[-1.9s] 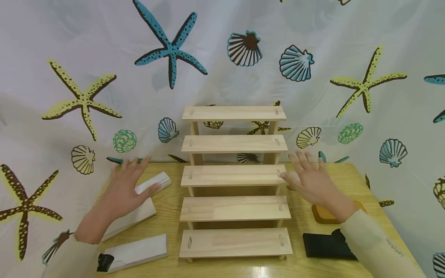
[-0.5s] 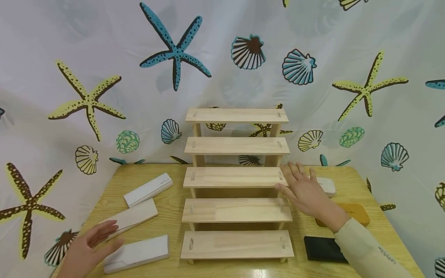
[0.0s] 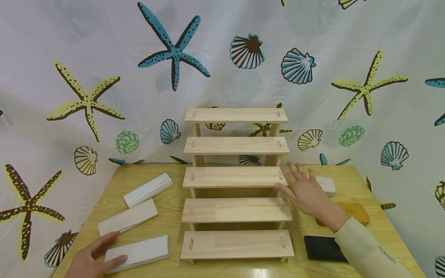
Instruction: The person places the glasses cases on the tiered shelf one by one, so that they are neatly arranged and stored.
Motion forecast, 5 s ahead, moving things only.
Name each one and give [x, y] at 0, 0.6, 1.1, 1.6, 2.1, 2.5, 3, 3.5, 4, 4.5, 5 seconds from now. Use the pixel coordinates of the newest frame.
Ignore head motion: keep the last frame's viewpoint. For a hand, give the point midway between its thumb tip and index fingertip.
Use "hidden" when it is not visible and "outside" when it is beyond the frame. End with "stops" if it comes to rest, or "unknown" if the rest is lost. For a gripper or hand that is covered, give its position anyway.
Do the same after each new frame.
pale lavender-white glasses case: [137, 253] [136, 253] [137, 254] [138, 249] [134, 218] [138, 193] [147, 169] [164, 155] [186, 140] [207, 126] [228, 119]
left hand: [123, 231] [123, 236] [123, 241] [125, 236] [120, 211] [122, 189] [130, 168] [144, 155] [166, 141] [184, 128] [205, 121]

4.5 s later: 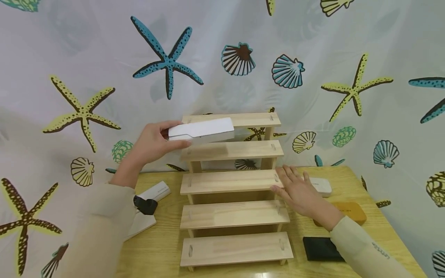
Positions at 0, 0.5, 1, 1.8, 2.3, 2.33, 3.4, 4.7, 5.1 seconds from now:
pale lavender-white glasses case: [202, 131] [221, 124] [241, 119] [251, 116] stops
left hand: [180, 135] [200, 127] [217, 123] [228, 119] [228, 118] [228, 118] [206, 112] [130, 175] [116, 196]

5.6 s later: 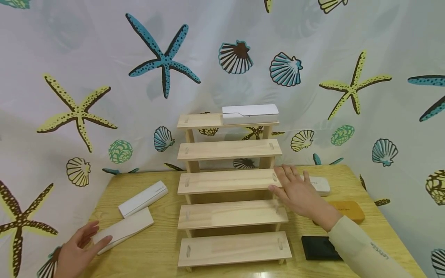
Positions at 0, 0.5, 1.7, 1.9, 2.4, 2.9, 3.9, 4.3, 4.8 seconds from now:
cream glasses case: [124, 230] [122, 231] [122, 231] [123, 230] [118, 211] [121, 185] [149, 141] [160, 132] [172, 124]
left hand: [105, 217] [108, 222] [112, 225] [110, 224] [103, 208] [107, 185] [130, 147] [139, 138] [153, 131]

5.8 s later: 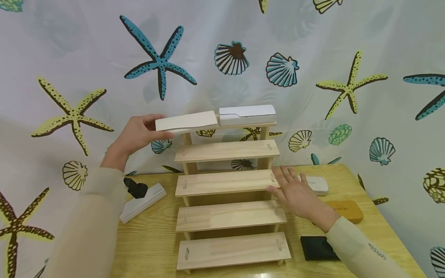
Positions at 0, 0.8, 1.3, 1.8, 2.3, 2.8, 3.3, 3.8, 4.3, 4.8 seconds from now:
cream glasses case: [186, 123] [190, 120] [191, 120] [197, 119] stops
left hand: [165, 128] [166, 123] [167, 122] [172, 121] [155, 122] [134, 151] [131, 182] [129, 195] [129, 199] [130, 201]

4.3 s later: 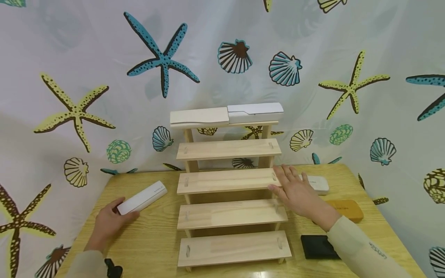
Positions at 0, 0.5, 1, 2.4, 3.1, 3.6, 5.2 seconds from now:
white glasses case with small logo: [142, 199] [142, 199] [141, 198] [136, 164] [161, 153] [178, 149] [202, 147]
left hand: [130, 197] [131, 199] [129, 198] [119, 167] [142, 156] [158, 152] [180, 148]

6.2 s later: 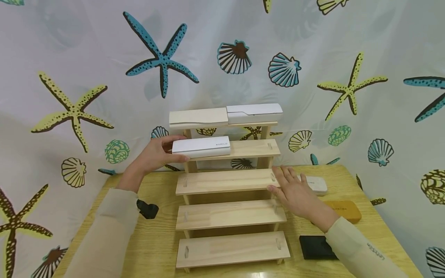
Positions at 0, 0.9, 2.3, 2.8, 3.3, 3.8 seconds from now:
left hand: [180, 148] [164, 160] unknown

